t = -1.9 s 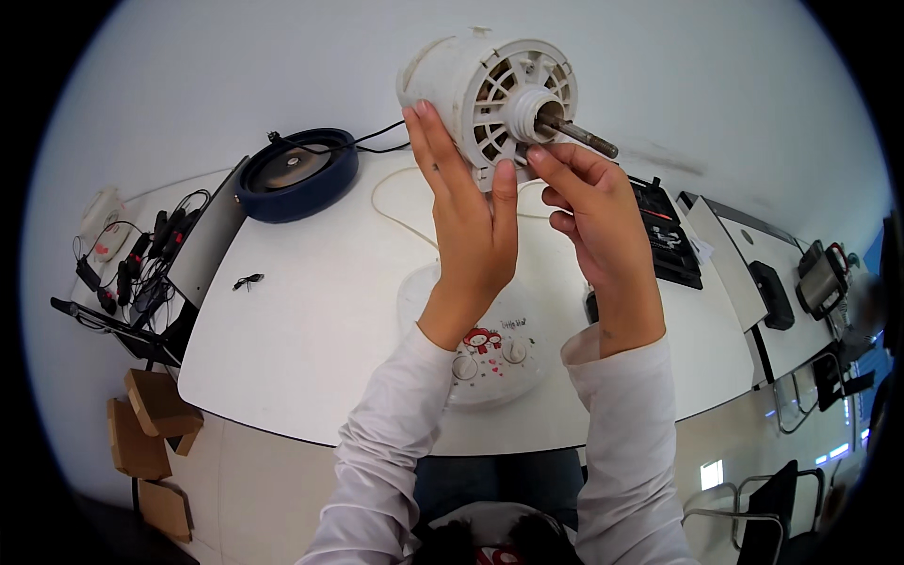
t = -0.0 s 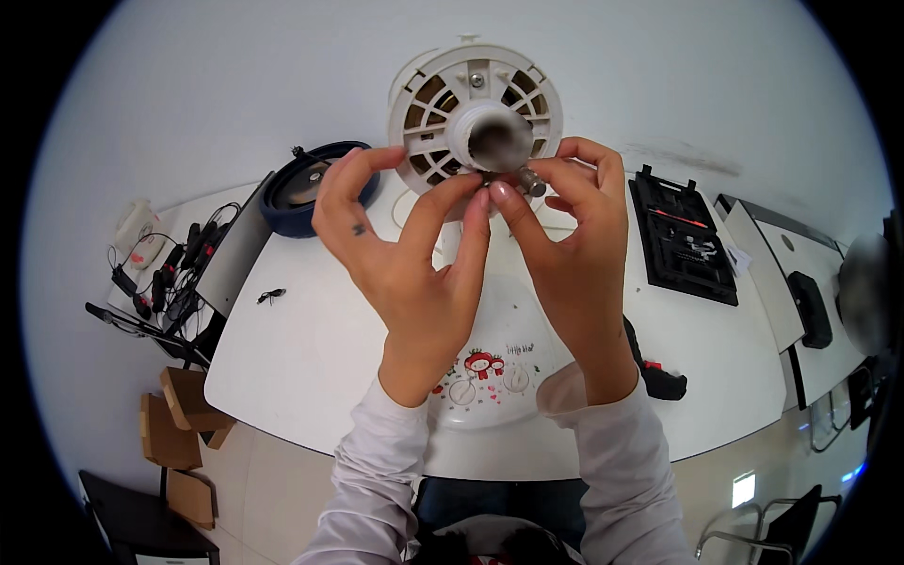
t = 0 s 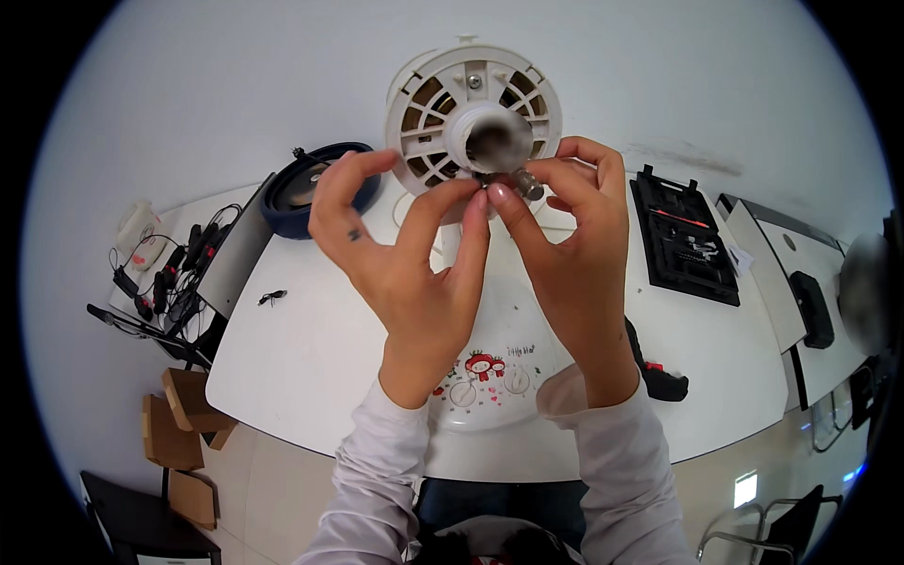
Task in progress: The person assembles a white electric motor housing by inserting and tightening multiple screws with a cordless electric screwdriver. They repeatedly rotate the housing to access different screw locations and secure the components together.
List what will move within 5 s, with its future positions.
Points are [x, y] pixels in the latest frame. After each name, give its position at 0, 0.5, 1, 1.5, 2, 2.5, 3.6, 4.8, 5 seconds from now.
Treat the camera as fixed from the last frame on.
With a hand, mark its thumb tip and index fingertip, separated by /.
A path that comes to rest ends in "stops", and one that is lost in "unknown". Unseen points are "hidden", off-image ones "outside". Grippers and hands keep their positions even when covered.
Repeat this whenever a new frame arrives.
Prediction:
left hand: [476, 205]/[460, 180] [433, 174]/[369, 117] [474, 178]/[390, 104] [483, 179]/[400, 99] [480, 179]/[399, 103] [472, 176]/[395, 104] [464, 166]/[393, 108] [456, 192]/[442, 174] [472, 190]/[478, 182]
right hand: [502, 195]/[511, 184] [500, 194]/[511, 186] [496, 181]/[519, 172] [501, 184]/[513, 178] [498, 186]/[513, 177] [491, 183]/[506, 180] [513, 175]/[535, 149] [517, 178]/[509, 146] [519, 182]/[508, 145]

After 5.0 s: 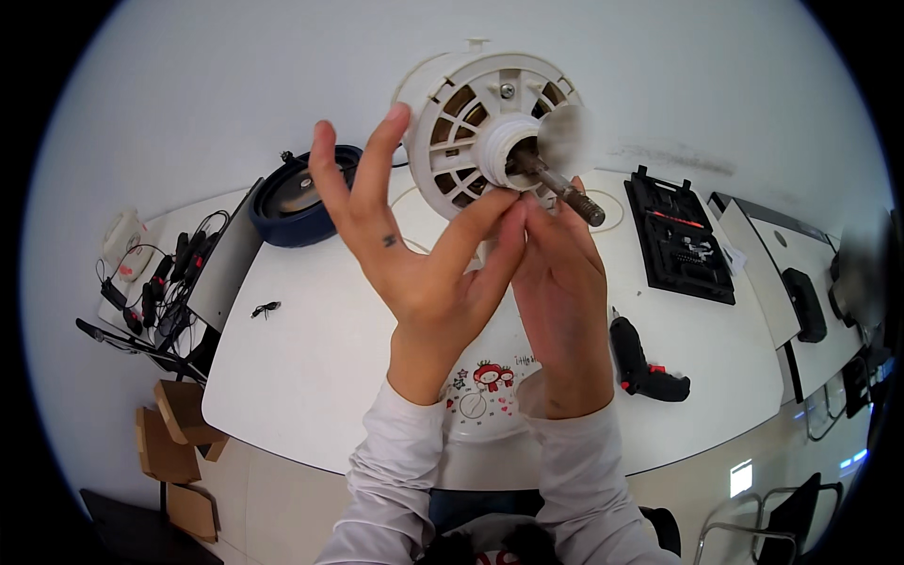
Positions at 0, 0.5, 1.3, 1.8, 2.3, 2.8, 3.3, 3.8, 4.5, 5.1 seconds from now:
left hand: [492, 205]/[502, 198] [490, 222]/[490, 204] [478, 199]/[332, 150] [509, 207]/[385, 115] [498, 203]/[397, 109] [473, 218]/[408, 87] [501, 224]/[390, 120] [500, 228]/[389, 120] [499, 196]/[395, 118] [499, 193]/[391, 112]
right hand: [541, 197]/[526, 156] [528, 196]/[529, 157] [525, 196]/[539, 145] [526, 199]/[559, 149] [523, 197]/[553, 147] [518, 199]/[538, 149] [521, 191]/[519, 150] [521, 195]/[521, 154] [516, 191]/[521, 155] [526, 190]/[520, 149]

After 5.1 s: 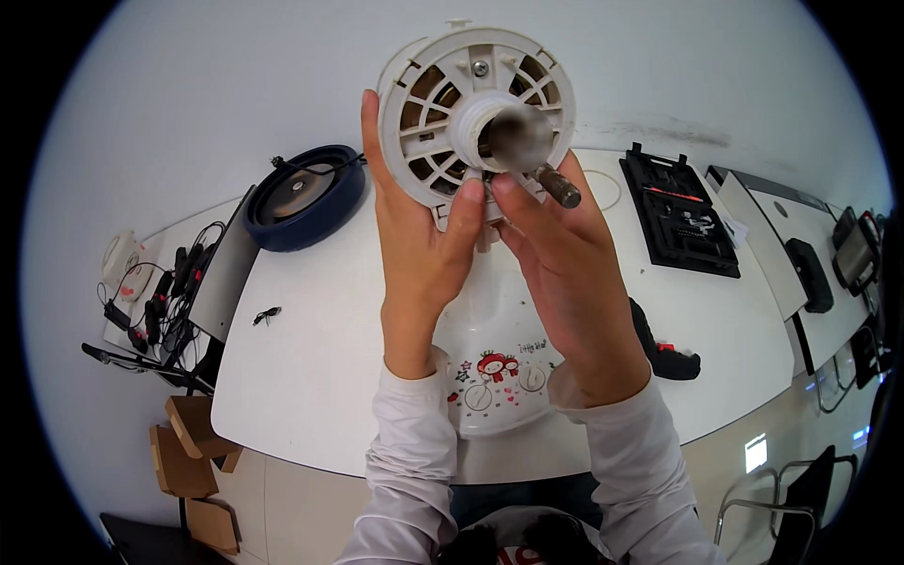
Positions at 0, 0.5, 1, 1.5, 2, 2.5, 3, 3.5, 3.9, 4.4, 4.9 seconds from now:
small metal screw: hidden hidden hidden hidden [589, 84] [599, 106] [592, 119] [504, 181] [506, 180] hidden hidden
left hand: [483, 175]/[368, 104] [471, 176]/[362, 108] [476, 178]/[369, 105] [456, 171]/[369, 104] [439, 171]/[363, 82] [441, 181]/[437, 130] [436, 173]/[426, 147] [461, 170]/[385, 114] [469, 171]/[393, 111] stops
right hand: [509, 168]/[502, 129] [495, 196]/[552, 153] [494, 206]/[519, 180] [501, 193]/[515, 180] [599, 94]/[588, 76] [645, 128]/[592, 89] [600, 138]/[600, 112] [506, 200]/[523, 175] [504, 192]/[531, 159] [507, 188]/[531, 165] [514, 182]/[555, 158]

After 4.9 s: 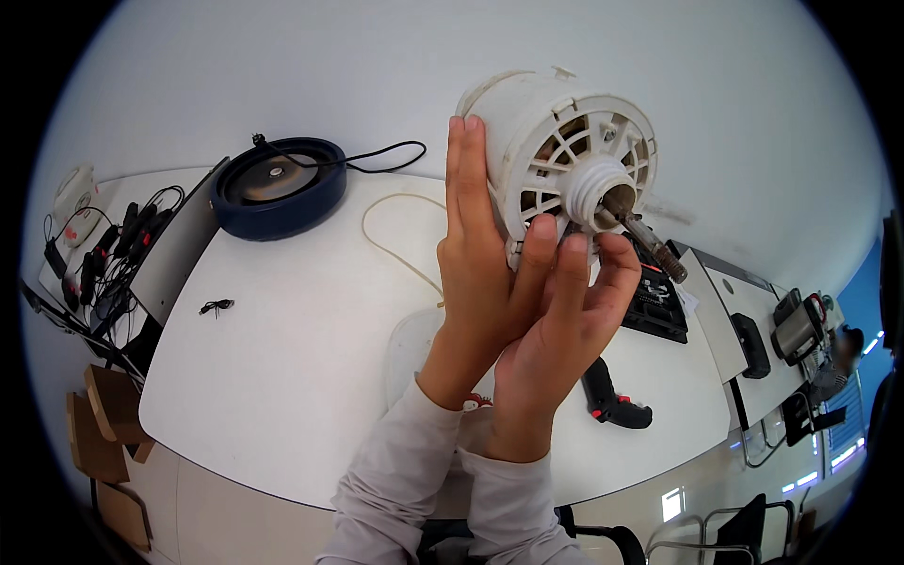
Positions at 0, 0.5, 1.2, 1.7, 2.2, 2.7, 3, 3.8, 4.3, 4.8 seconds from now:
left hand: [553, 214]/[465, 126] [546, 215]/[467, 127] [553, 216]/[470, 128] [552, 218]/[468, 130] [550, 216]/[465, 128] [543, 214]/[468, 127] [538, 214]/[465, 128] [539, 213]/[463, 126] [540, 223]/[462, 115] [541, 232]/[463, 111]
right hand: [581, 237]/[603, 222] [594, 235]/[624, 208] [570, 238]/[584, 233] [577, 236]/[578, 231] [572, 235]/[613, 221] [587, 221]/[616, 188] [587, 223]/[606, 191] [591, 227]/[616, 189] [571, 236]/[600, 183] [596, 231]/[605, 178]

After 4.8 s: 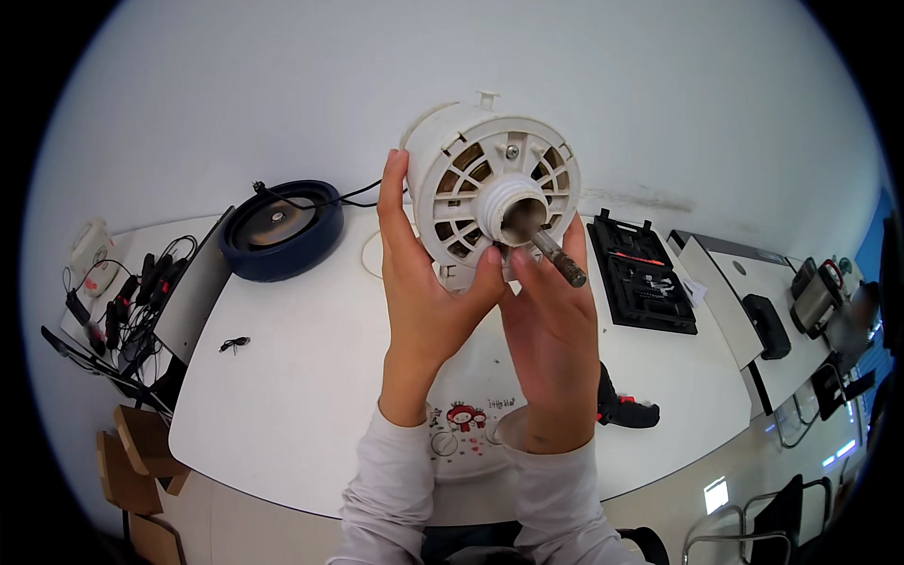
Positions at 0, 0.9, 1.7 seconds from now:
black and red cordless screwdriver: [616, 404] [602, 388] [597, 363]
right hand: [530, 244]/[549, 187] [615, 414]/[617, 383] [573, 425]/[591, 365]

